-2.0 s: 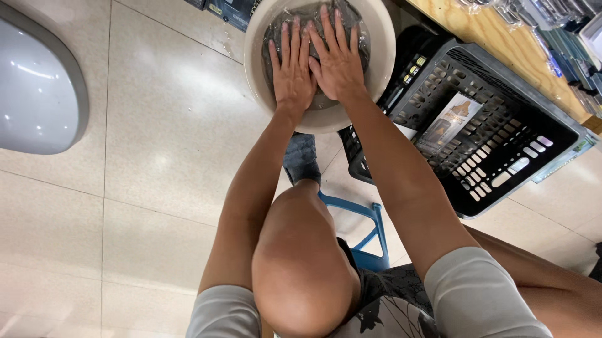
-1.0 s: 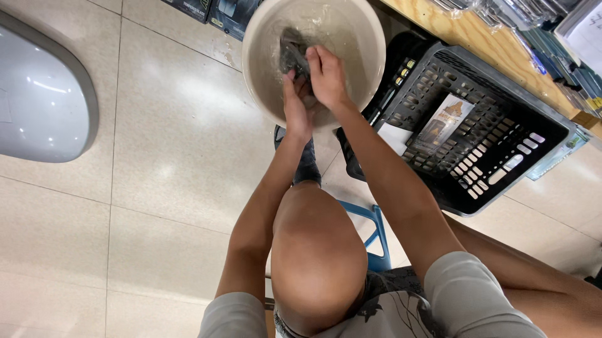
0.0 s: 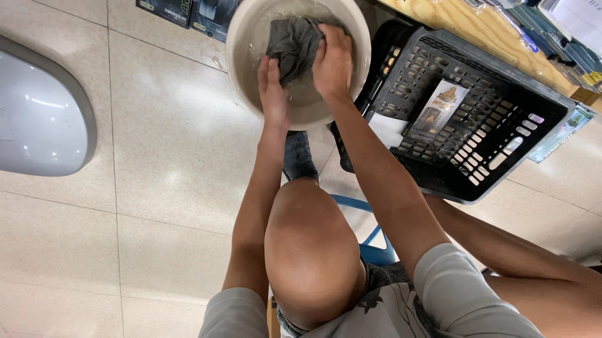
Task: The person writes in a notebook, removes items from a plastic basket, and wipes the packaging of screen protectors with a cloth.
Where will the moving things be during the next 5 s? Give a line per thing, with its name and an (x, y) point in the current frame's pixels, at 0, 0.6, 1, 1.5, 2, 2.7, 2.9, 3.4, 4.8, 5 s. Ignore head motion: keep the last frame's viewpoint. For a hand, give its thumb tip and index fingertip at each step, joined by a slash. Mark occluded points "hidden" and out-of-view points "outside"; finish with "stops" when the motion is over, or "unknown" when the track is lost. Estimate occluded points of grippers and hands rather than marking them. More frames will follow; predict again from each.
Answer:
gray cloth: (294, 45) (282, 64) (285, 76) (293, 52) (302, 64) (304, 79) (297, 79) (302, 88) (307, 73) (304, 77)
left hand: (273, 62)/(268, 55) (267, 54)/(289, 49) (279, 60)/(295, 63) (289, 59)/(275, 44) (327, 90)/(327, 64) (315, 96)/(308, 73) (309, 72)/(277, 42) (290, 59)/(304, 61) (283, 42)/(280, 33) (289, 41)/(292, 41)
right hand: (325, 44)/(319, 27) (273, 87)/(296, 104) (287, 49)/(297, 75) (333, 81)/(321, 57) (330, 88)/(313, 86) (314, 98)/(319, 77) (308, 92)/(311, 86) (317, 98)/(316, 87) (309, 84)/(314, 76) (319, 94)/(318, 85)

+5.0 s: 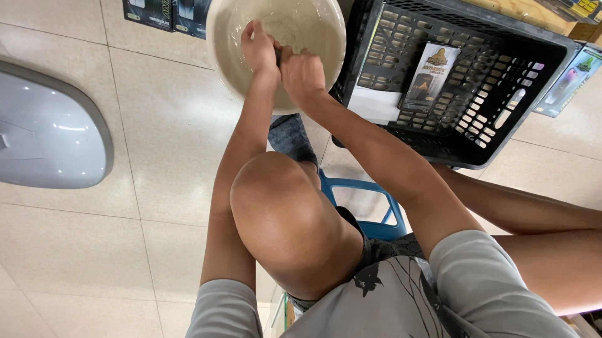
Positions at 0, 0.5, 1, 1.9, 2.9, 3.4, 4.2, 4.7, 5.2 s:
gray cloth: (278, 56) (286, 77) (278, 69) (266, 58) (284, 68) outside outside (595, 256) outside
left hand: (255, 22)/(261, 23) (268, 11)/outside (256, 14)/outside (246, 21)/(256, 23) (261, 41)/(270, 24) outside outside (571, 252)/(587, 234) outside
right hand: (297, 72)/(293, 63) (275, 85)/(288, 89) (290, 68)/(292, 64) (269, 78)/(285, 54) (484, 213)/(483, 191) outside outside (599, 262)/outside outside

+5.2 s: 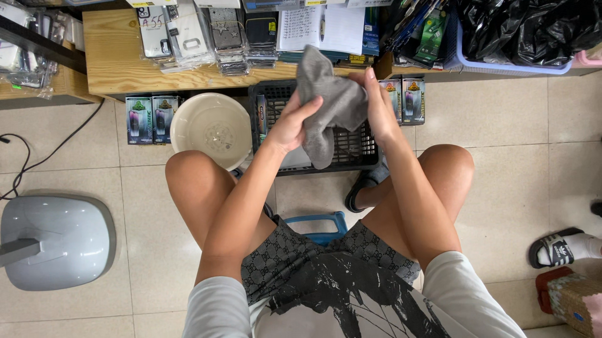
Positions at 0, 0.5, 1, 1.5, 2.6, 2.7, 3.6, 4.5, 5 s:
gray cloth: (328, 103) (321, 93) (323, 84) (322, 77) (321, 79) (321, 75) (328, 66) (323, 110) (322, 86)
left hand: (324, 100)/(323, 81) (301, 84)/(293, 59) (272, 74)/(275, 63) (266, 70)/(263, 60) (241, 51)/(241, 47) (250, 56)/(240, 43) (247, 54)/(248, 52) (322, 95)/(320, 83) (311, 84)/(310, 74)
right hand: (368, 67)/(350, 75) (364, 72)/(383, 100) (394, 61)/(401, 87) (390, 62)/(390, 78) (386, 71)/(390, 65) (389, 66)/(390, 64) (407, 60)/(410, 68) (324, 92)/(326, 91) (338, 86)/(345, 84)

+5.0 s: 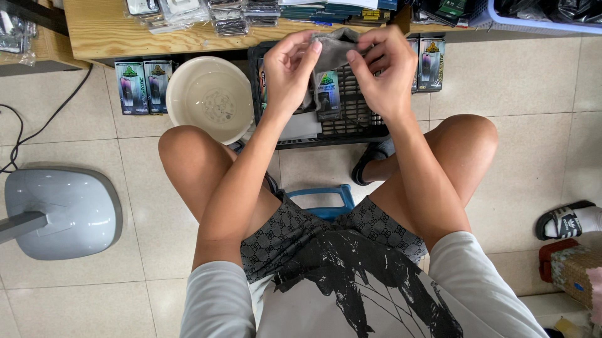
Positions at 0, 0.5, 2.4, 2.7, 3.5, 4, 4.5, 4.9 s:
gray cloth: (333, 49) (328, 57) hidden outside (490, 11) (328, 75) (294, 66) (344, 30)
anti-static screen protector box: (327, 94) (327, 94) (327, 90) (331, 84) (371, 64) (284, 60) (281, 116) (295, 103)
left hand: (320, 47)/(318, 34) (294, 32)/(298, 21) (337, 103)/(308, 102) (346, 95)/(319, 74) (362, 59)/(355, 41) (246, 17)/(279, 36) (281, 71)/(296, 54) (293, 71)/(315, 47)
right hand: (352, 49)/(361, 46) (359, 46)/(374, 45) unknown

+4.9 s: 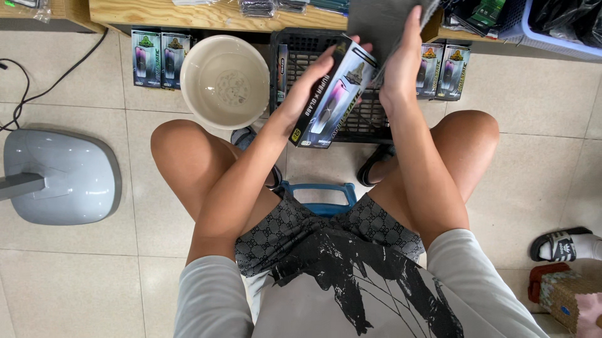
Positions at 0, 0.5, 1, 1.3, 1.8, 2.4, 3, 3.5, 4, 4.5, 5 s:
gray cloth: (386, 23) (363, 66) (360, 52) (405, 21) (349, 70) (323, 84) (372, 33) (377, 55) (372, 48) (404, 33) (354, 45)
anti-static screen protector box: (334, 92) (315, 48) (326, 57) (354, 90) (303, 35) (311, 49) (355, 106) (311, 47) (336, 68) (361, 61) (339, 45)
left hand: (332, 59)/(355, 37) (273, 9)/outside (330, 27)/outside (362, 63)/(350, 28) outside (286, 8)/(297, 2) (377, 75)/(382, 47) (279, 7)/(298, 3) (341, 37)/(325, 12) (364, 72)/(351, 47) (338, 64)/(334, 53)
right hand: (414, 18)/(402, 15) (347, 70)/(343, 62) (341, 79)/(366, 32) (413, 34)/(411, 4) (347, 92)/(345, 67) (304, 120)/(313, 69) (391, 44)/(397, 2) (412, 44)/(369, 25) (352, 71)/(360, 38) (453, 19)/outside (343, 77)/(340, 44)

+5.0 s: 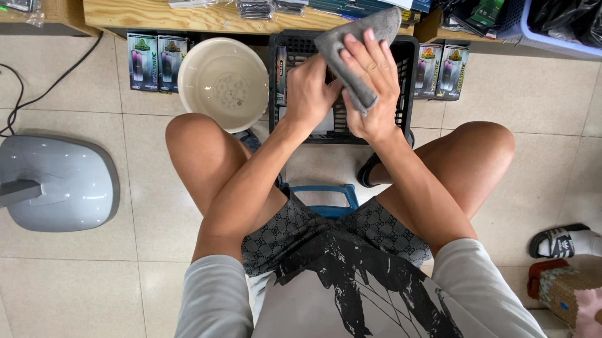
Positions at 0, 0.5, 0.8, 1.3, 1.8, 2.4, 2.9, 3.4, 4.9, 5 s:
gray cloth: (356, 52) (395, 47) (369, 61) (293, 121) (240, 98) (229, 79) stops
anti-static screen protector box: (341, 53) (318, 36) (311, 28) (260, 19) (297, 61) (329, 51) (367, 59) (381, 60) (362, 71) (362, 67)
left hand: (340, 70)/(335, 60) (301, 19)/(285, 7) (277, 14)/(265, 8) outside (252, 27)/(247, 24) (266, 8)/outside (359, 45)/(345, 3) (383, 87)/(387, 25) (367, 96)/(370, 49) (364, 92)/(366, 37)
right hand: (346, 85)/(343, 53) (416, 45)/(406, 38) (370, 70)/(370, 51) (297, 111)/(304, 123) (236, 91)/(245, 87) (309, 37)/(296, 44) (367, 69)/(378, 65) (416, 73)/(405, 57) (381, 67)/(370, 61) (384, 66)/(373, 54)

